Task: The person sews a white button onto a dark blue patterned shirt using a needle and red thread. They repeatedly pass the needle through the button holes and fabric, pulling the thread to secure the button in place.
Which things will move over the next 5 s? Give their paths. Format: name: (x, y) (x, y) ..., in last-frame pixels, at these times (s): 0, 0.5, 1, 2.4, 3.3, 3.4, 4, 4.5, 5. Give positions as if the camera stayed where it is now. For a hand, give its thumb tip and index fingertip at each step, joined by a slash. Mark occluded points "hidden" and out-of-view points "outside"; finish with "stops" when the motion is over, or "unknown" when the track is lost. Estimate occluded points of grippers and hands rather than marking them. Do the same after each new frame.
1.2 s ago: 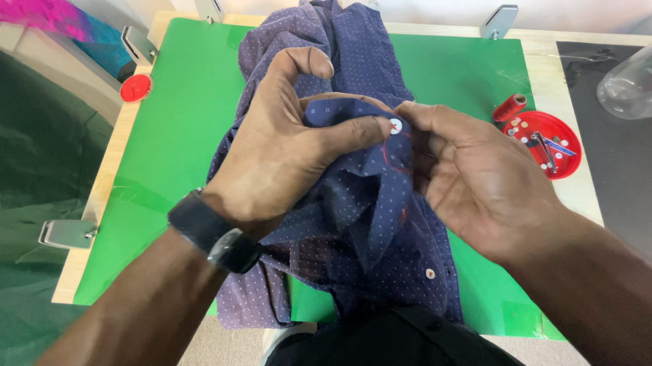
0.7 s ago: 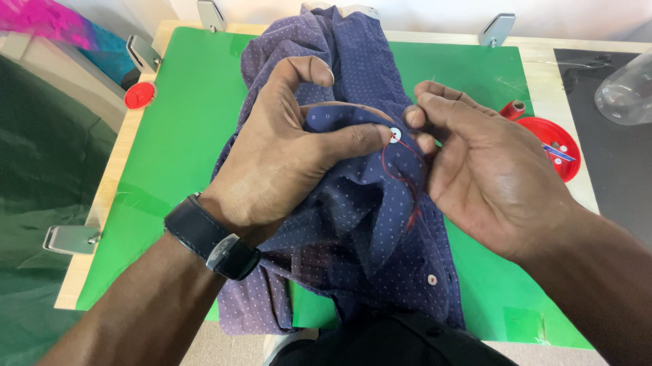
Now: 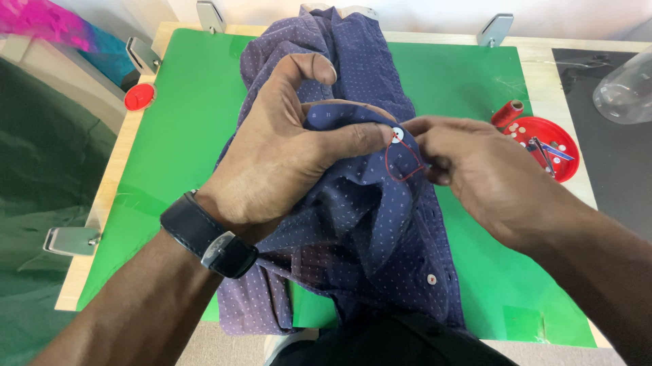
white button: (396, 135) (400, 136) (410, 136) (404, 128) (404, 140) (403, 137) (403, 151) (400, 153) (407, 150)
needle with red thread: (407, 166) (411, 164) (414, 164) (409, 151) (405, 165) (405, 162) (404, 176) hidden hidden
left hand: (378, 137)/(338, 80) (382, 136)/(339, 74) (390, 137)/(370, 82) (377, 123)/(364, 84) (381, 137)/(361, 87) (380, 134)/(362, 87) (380, 142)/(362, 94) (375, 142)/(354, 99) (381, 143)/(360, 94)
right hand: (419, 141)/(391, 149) (416, 138)/(403, 150) (428, 130)/(406, 151) (431, 121)/(426, 142) (441, 136)/(415, 153) (439, 126)/(422, 146) (429, 145)/(406, 154) (423, 176)/(413, 178) (433, 150)/(406, 167)

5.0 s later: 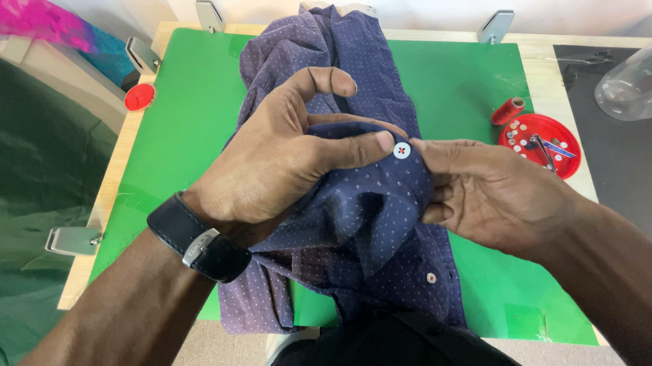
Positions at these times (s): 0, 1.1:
white button: (401, 150) (402, 165)
left hand: (375, 144)/(354, 95) (380, 164)/(354, 109)

